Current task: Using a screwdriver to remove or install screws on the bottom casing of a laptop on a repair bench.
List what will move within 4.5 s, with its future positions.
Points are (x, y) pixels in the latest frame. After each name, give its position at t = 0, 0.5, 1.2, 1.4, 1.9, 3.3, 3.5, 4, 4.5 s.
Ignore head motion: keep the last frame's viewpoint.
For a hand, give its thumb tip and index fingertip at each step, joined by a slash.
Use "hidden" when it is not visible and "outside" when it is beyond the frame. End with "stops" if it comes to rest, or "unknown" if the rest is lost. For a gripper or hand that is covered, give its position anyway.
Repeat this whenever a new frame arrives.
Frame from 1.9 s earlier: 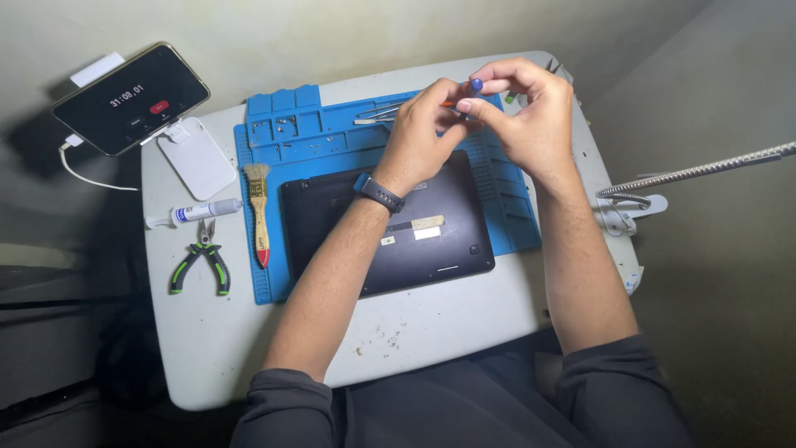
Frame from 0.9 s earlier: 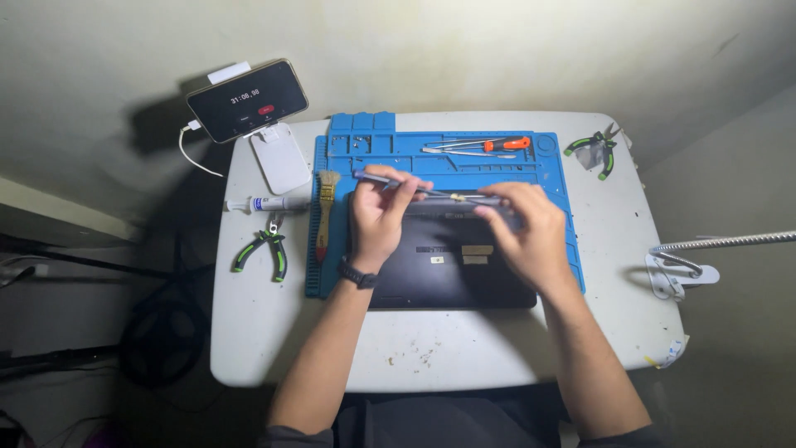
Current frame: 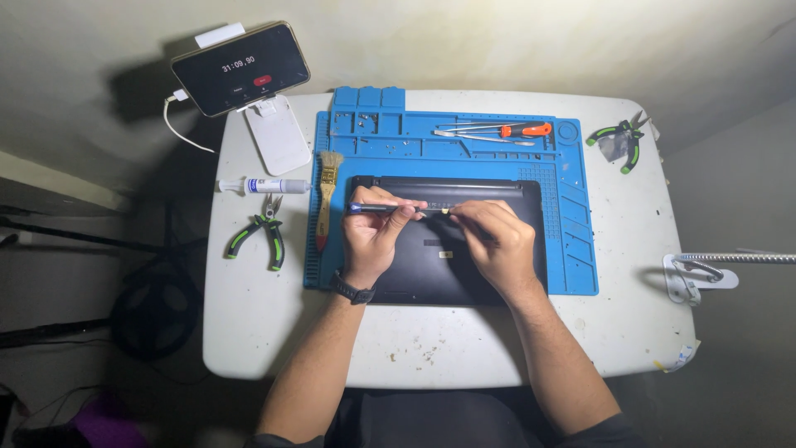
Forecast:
black precision screwdriver with blue cap: (408, 209) (413, 215) (418, 214) (419, 218) (415, 210) (416, 218) (414, 216) (405, 212) (377, 193)
left hand: (409, 204)/(395, 210) (420, 211)/(410, 215) (418, 213)/(408, 213) (425, 216)/(414, 219) (405, 213)/(397, 215) (407, 219)/(399, 224) (403, 217)/(395, 223) (397, 209)/(381, 211) (360, 190)/(342, 186)
right hand: (456, 214)/(452, 212) (457, 217)/(455, 215) (466, 215)/(467, 208) (469, 215)/(465, 211) (490, 217)/(492, 219) (501, 200)/(496, 200) (497, 200)/(492, 201) (497, 202)/(492, 201) (488, 205)/(486, 183)

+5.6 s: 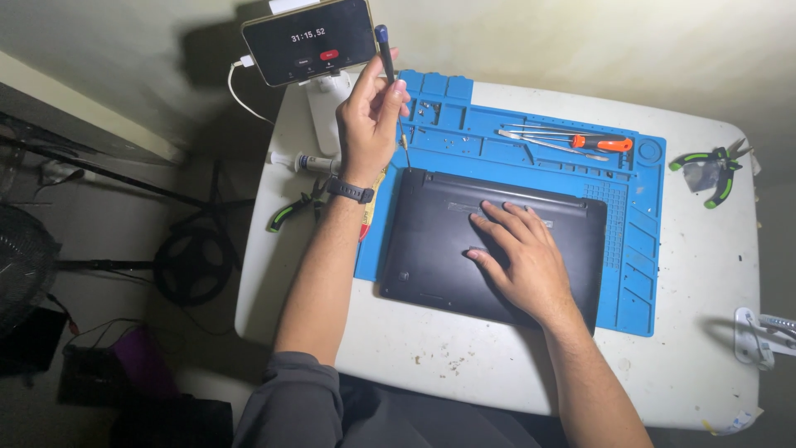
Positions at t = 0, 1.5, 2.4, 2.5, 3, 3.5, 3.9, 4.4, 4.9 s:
black precision screwdriver with blue cap: (394, 95) (413, 100) (418, 100) (423, 103) (411, 101) (403, 103) (410, 102) stops
left hand: (398, 83)/(395, 53) (417, 89)/(421, 41) (435, 75)/(432, 24) (432, 78)/(445, 33) (431, 85)/(419, 35) (413, 74)/(403, 33) (410, 72)/(414, 32) (436, 85)/(418, 34) (424, 73)/(421, 32)

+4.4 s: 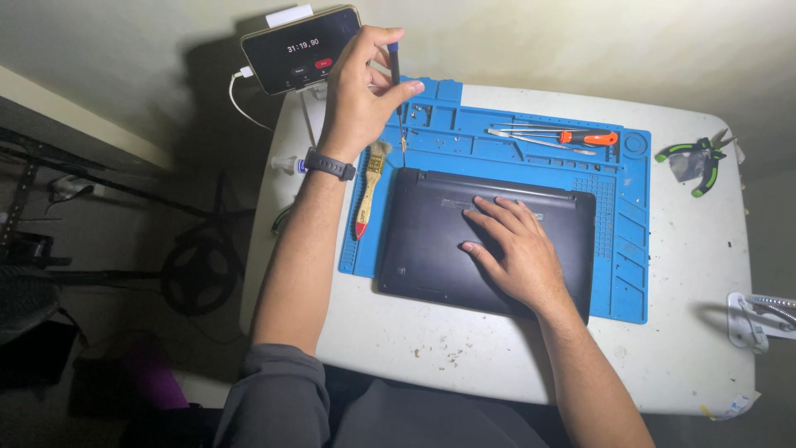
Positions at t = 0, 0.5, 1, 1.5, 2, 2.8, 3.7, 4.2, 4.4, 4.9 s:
black precision screwdriver with blue cap: (399, 102) (401, 101) (405, 103) (406, 104) (409, 103) (403, 104) (401, 240) (431, 234) (444, 238) (400, 261)
left hand: (421, 86)/(401, 39) (409, 76)/(404, 37) (423, 89)/(409, 40) (414, 81)/(417, 40) (428, 84)/(421, 39) (407, 75)/(405, 34) (388, 224)/(337, 209) (433, 222)/(386, 200) (446, 229)/(400, 203) (386, 264)/(317, 266)
right hand: (465, 245)/(466, 213) (466, 244)/(466, 212) (466, 245)/(468, 213) (465, 244)/(466, 212) (467, 244)/(468, 212) (471, 242)/(478, 201) (464, 260)/(461, 256) (471, 249)/(470, 249) (479, 242)/(478, 244) (487, 240)/(482, 240)

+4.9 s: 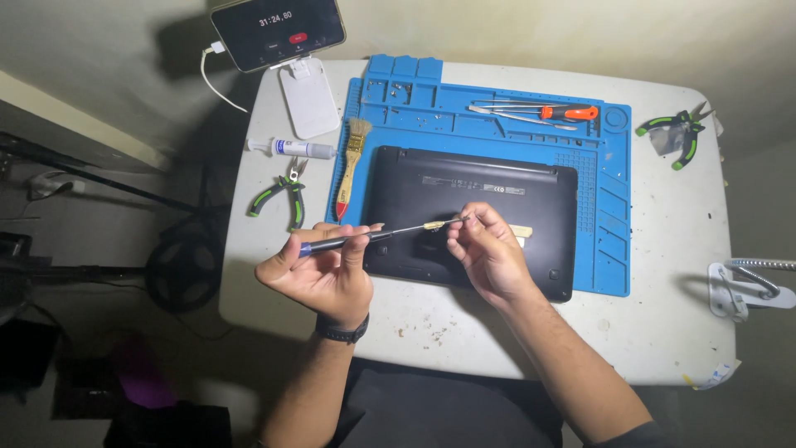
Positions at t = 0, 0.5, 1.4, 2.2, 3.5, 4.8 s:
black precision screwdriver with blue cap: (379, 235) (386, 233) (301, 303) (310, 301) (318, 289) (341, 257)
left hand: (362, 234)/(289, 235) (374, 236)/(301, 240) (307, 314)/(250, 318) (315, 314)/(271, 325) (334, 294)/(340, 296) (334, 267)/(345, 254)
right hand: (470, 215)/(465, 216) (476, 212)/(468, 213) (365, 317)/(360, 274) (353, 339)/(357, 275) (341, 292)/(320, 265) (349, 267)/(362, 237)

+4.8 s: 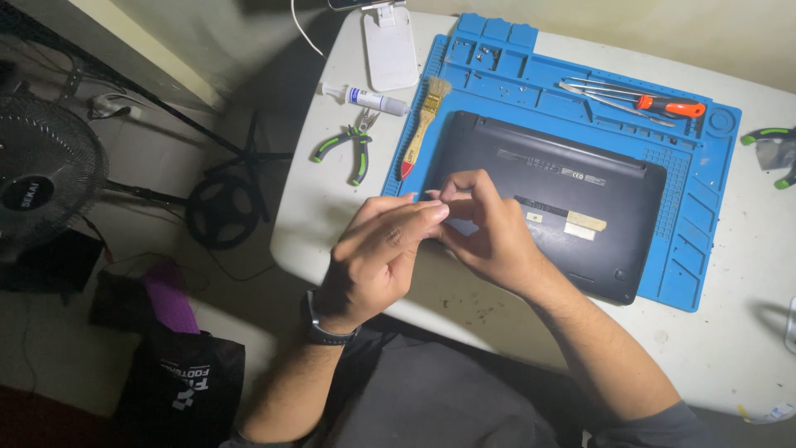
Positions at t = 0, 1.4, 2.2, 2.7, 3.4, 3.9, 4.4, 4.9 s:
black precision screwdriver with blue cap: (429, 214) (435, 246) (402, 251) (412, 273) (431, 292) (474, 306) (477, 305) (482, 301)
left hand: (427, 221)/(449, 209) (393, 244)/(358, 216) (351, 252)/(298, 230) (364, 275)/(309, 257) (421, 303)/(373, 311) (457, 360)/(472, 363) (453, 350)/(470, 364) (481, 342)/(486, 302)
right hand: (425, 227)/(448, 199) (484, 259)/(485, 250) (520, 268)/(536, 272) (520, 282)/(540, 285) (505, 281)/(515, 253) (473, 302)/(490, 267) (472, 303)/(494, 264) (502, 296)/(520, 264)

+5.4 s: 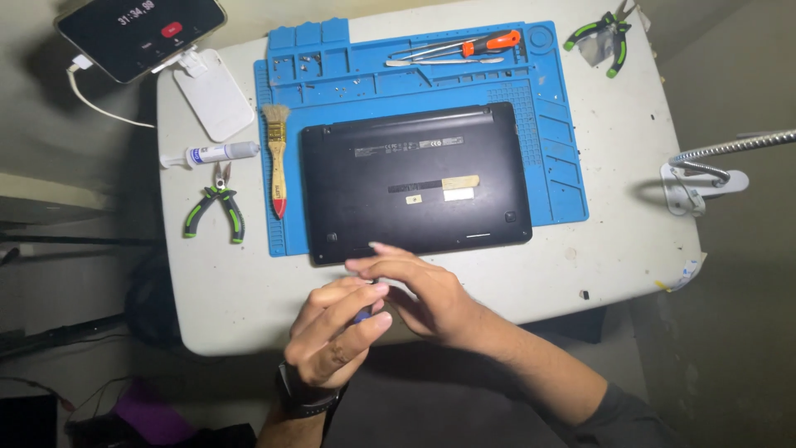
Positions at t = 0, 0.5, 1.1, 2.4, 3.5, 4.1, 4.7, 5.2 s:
black precision screwdriver with blue cap: (371, 299) (370, 281) (380, 268) (345, 284) (375, 298) (337, 275) (345, 295) (344, 295)
left hand: (372, 307)/(387, 315) (361, 298)/(385, 297) (376, 288)/(401, 290) (314, 301)/(274, 304) (338, 341)/(330, 351) (295, 284)/(255, 284) (305, 321)/(258, 343) (303, 321)/(259, 345)
right hand: (377, 292)/(366, 274) (386, 282)/(385, 260) (383, 286)/(398, 244) (402, 268)/(400, 253) (410, 279)/(408, 281) (438, 226)/(431, 227) (439, 246)/(436, 246) (435, 249)/(434, 246)

